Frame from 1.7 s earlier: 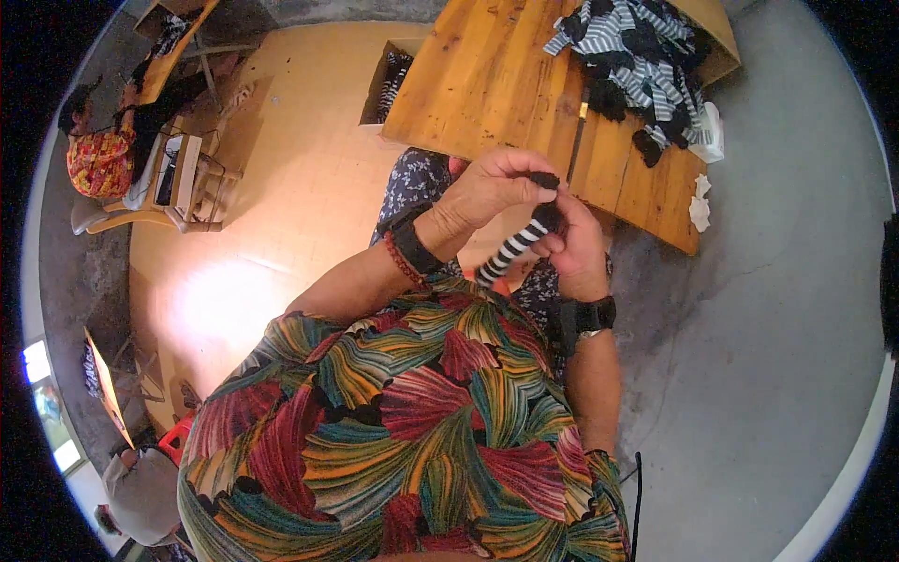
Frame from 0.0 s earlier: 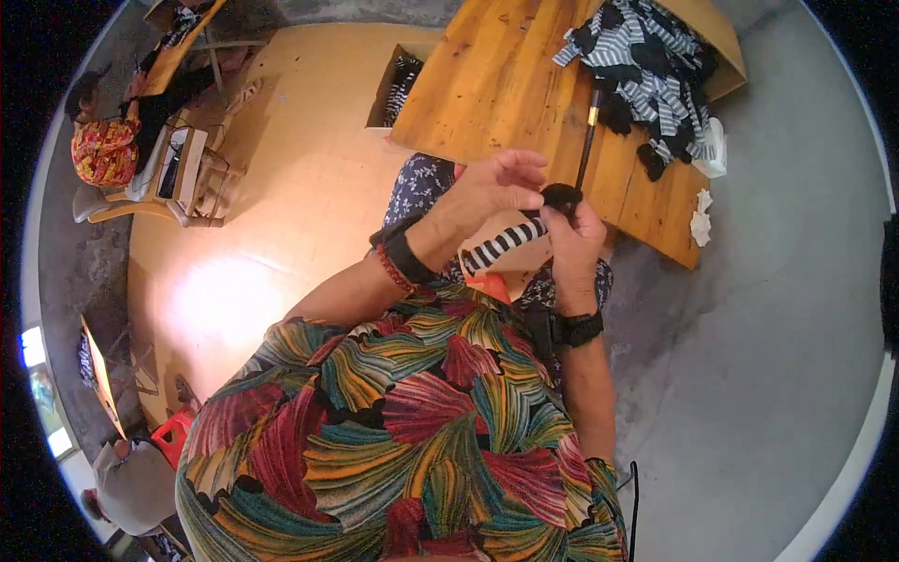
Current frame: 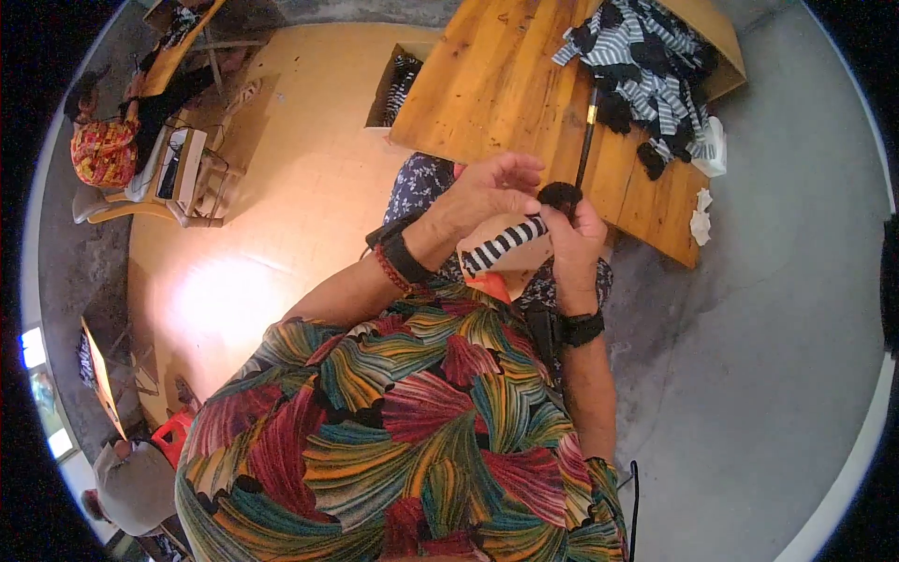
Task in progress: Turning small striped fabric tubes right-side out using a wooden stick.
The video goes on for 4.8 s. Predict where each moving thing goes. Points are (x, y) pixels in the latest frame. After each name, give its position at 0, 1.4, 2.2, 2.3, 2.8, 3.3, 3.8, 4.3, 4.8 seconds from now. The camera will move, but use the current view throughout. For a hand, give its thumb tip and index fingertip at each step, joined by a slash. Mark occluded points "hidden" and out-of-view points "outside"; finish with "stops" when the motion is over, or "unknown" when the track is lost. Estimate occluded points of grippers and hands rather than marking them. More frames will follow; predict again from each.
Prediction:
dark wooden stick with gold band: (586, 146) (592, 147) (572, 146) (570, 147) (570, 155) (578, 169) (654, 178) (630, 173) (652, 141)
striped fabric tube with black end: (523, 232) (533, 234) (492, 204) (490, 204) (489, 235) (416, 152) (381, 82) hidden hidden
striped fabric tube with black end: hidden hidden hidden hidden hidden hidden (649, 160) (642, 182) (595, 178)
left hand: (535, 192)/(542, 173) (523, 213)/(523, 199) (505, 166)/(507, 164) (501, 158)/(503, 162) (499, 187)/(511, 187) (422, 143)/(427, 145) (349, 75)/(341, 75) (439, 142)/(438, 134) (554, 209)/(558, 164)
right hand: (547, 208)/(547, 201) (553, 198)/(553, 191) (539, 200)/(539, 194) (536, 201)/(537, 199) (534, 209)/(535, 201) (560, 206)/(559, 208) (637, 197)/(645, 193) (628, 203)/(633, 207) (633, 182)/(619, 187)

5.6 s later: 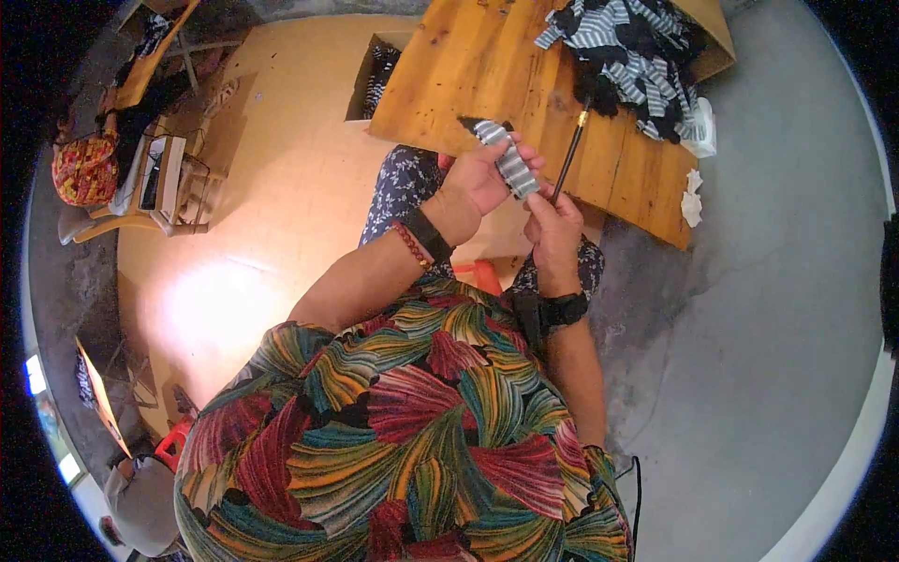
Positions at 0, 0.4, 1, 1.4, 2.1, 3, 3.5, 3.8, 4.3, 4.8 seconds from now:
dark wooden stick with gold band: (572, 152) (570, 142) (586, 148) (578, 140) (561, 149) (557, 150) (550, 149) (549, 156) (521, 157) (505, 153)
striped fabric tube with black end: (511, 166) (514, 167) (528, 172) (542, 189) (528, 204) (522, 197) (508, 173) (527, 193) (501, 220) (501, 199)
left hand: (502, 139)/(518, 139) (506, 143)/(520, 144) (502, 156)/(504, 162) (532, 180)/(533, 182) (529, 196)/(526, 201) (516, 186)/(514, 192) (537, 207)/(527, 213) (524, 213)/(510, 213) (503, 203)/(507, 207) (491, 195)/(492, 195)
right hand: (533, 197)/(534, 185) (535, 190)/(534, 185) (546, 185)/(545, 184) (549, 189)/(543, 190) (535, 203)/(534, 200) (529, 198)/(534, 199) (537, 202)/(529, 201) (533, 212)/(530, 214) (512, 209)/(505, 213) (512, 200)/(515, 203)

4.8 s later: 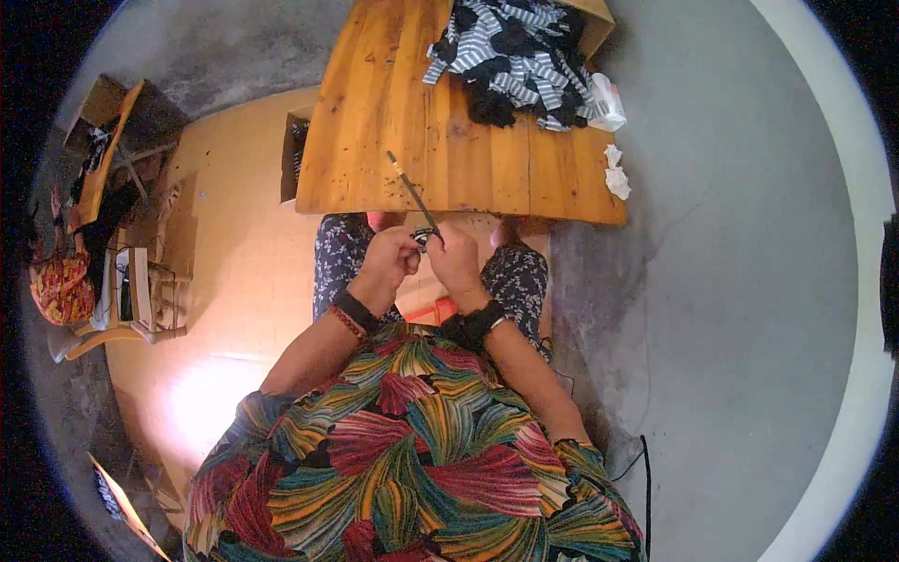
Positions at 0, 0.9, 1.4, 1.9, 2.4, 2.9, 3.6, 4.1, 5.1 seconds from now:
dark wooden stick with gold band: (414, 195) (442, 170) (406, 193) (399, 190) (445, 175) (429, 183) (448, 179) (437, 171) (438, 168)
left hand: (412, 238)/(413, 237) (418, 221)/(410, 222) (418, 236)/(423, 230) (406, 244)/(418, 241) (420, 233)/(424, 223) (414, 243)/(421, 237) (420, 256)/(425, 261) (401, 222)/(404, 227) (409, 211)/(410, 217)

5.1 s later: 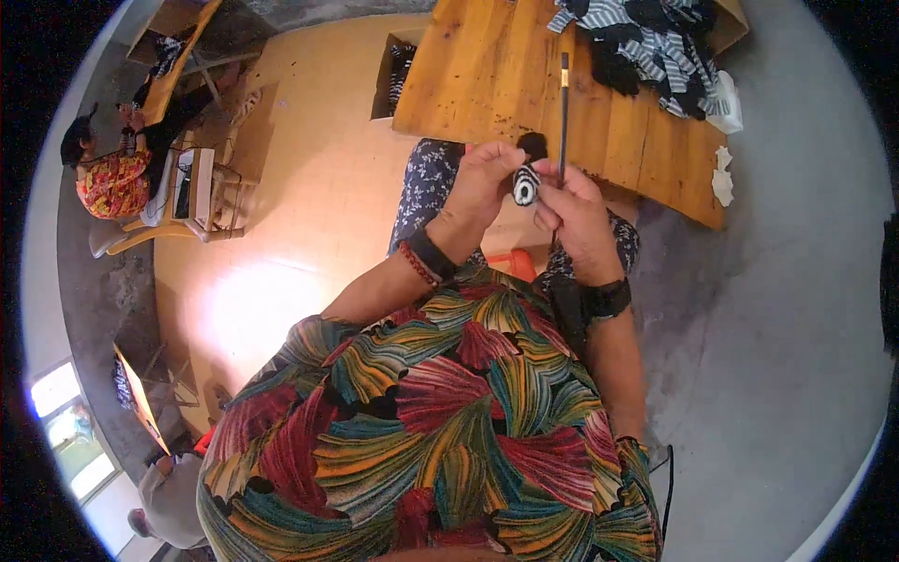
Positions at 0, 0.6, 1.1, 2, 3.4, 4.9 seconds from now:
dark wooden stick with gold band: (563, 119) (580, 133) (576, 134) (607, 135) (531, 182) (524, 176)
striped fabric tube with black end: (527, 178) (528, 186) (528, 173) (539, 172) (483, 130) (459, 117)
left hand: (523, 155)/(522, 162) (519, 170)/(522, 175) (515, 158)/(524, 159) (525, 169)/(522, 153) (473, 98)/(491, 103) (450, 83)/(464, 74)
right hand: (542, 183)/(535, 176) (547, 187)/(551, 168) (544, 186)/(552, 162) (560, 180)/(564, 153) (566, 218)/(571, 225) (562, 218)/(567, 230)

